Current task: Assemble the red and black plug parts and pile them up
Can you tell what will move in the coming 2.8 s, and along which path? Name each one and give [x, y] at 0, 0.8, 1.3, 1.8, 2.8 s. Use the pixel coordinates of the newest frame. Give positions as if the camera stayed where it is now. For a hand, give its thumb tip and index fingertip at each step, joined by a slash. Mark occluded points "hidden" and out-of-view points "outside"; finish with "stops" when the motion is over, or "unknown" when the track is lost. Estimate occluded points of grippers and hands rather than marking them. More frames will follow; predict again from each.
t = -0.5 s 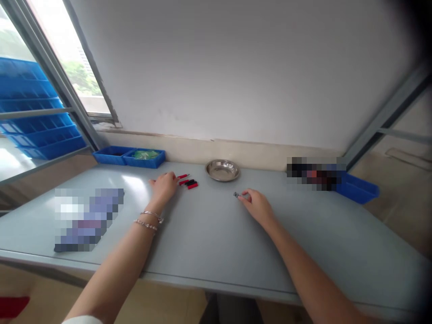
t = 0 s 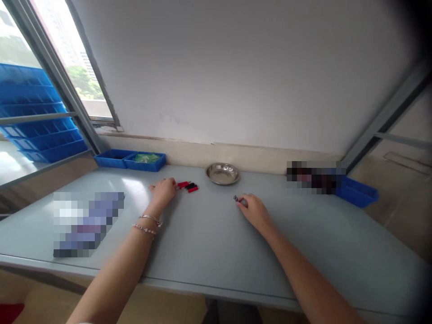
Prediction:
red plug sleeve: [193, 190] [193, 190] [193, 189] [221, 194] [226, 199]
left hand: [175, 184]/[175, 186] [188, 191]/[187, 191] [188, 192]/[186, 192] [214, 195]/[212, 196] [219, 200]/[217, 201]

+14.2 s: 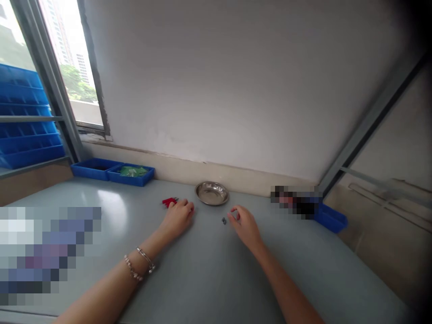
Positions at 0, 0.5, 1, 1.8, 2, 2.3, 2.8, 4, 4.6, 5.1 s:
black plug sleeve: [181, 207] [181, 207] [181, 207] [182, 209] [183, 208] [207, 217] [210, 220] [213, 226] stops
small metal plug tip: [225, 221] hidden hidden [230, 218] [231, 218] [227, 216] [222, 220] [221, 225] [220, 227] [219, 230]
left hand: [192, 211]/[192, 212] [182, 204]/[180, 207] [181, 208]/[179, 206] [181, 211]/[179, 210] [183, 211]/[182, 211] [206, 220]/[206, 218] [211, 224]/[210, 222] [212, 227]/[213, 227] stops
right hand: [230, 214]/[231, 215] [228, 221]/[230, 221] [227, 221]/[231, 220] [231, 220]/[230, 221] [230, 218]/[229, 219] [228, 218]/[225, 217] [222, 221]/[220, 220] [221, 225]/[221, 225] [222, 228]/[221, 228] [221, 228]/[223, 236]

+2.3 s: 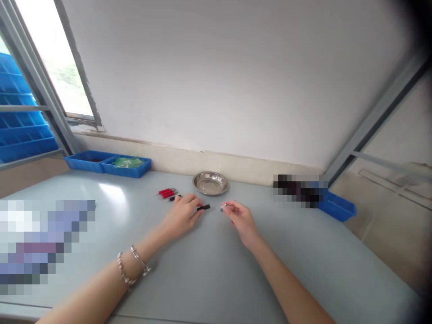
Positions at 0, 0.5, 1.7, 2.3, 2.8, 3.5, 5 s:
black plug sleeve: [204, 207] [207, 209] [209, 215] stops
small metal plug tip: [223, 205] [217, 209] [217, 214] [216, 216] [215, 219] [215, 219] hidden
left hand: [201, 209]/[202, 207] [206, 213]/[205, 212] [207, 217]/[208, 217] stops
right hand: [223, 207]/[221, 206] [218, 210]/[216, 210] [217, 215]/[217, 215] [217, 217]/[216, 217] [216, 217]/[219, 225] [216, 218]/[221, 228] [216, 219]/[219, 230]

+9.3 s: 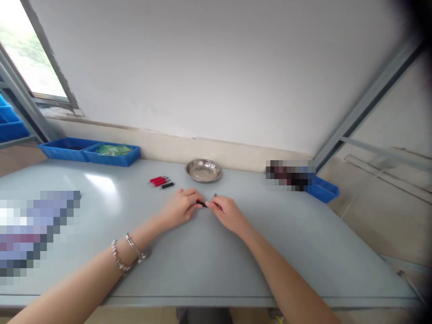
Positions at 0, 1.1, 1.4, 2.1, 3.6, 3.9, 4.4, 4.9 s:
black plug sleeve: [202, 203] [204, 203] [203, 202] [203, 202] [170, 175] [152, 173] [156, 177] [156, 178]
small metal plug tip: hidden [211, 204] [211, 204] [211, 203] [177, 172] [158, 169] [162, 175] hidden
left hand: [201, 204]/[202, 205] [200, 204]/[202, 205] [200, 204]/[202, 204] [200, 203]/[201, 204] [167, 178]/[167, 177] [150, 175]/[151, 175] [152, 176]/[153, 178] [154, 177]/[155, 177]

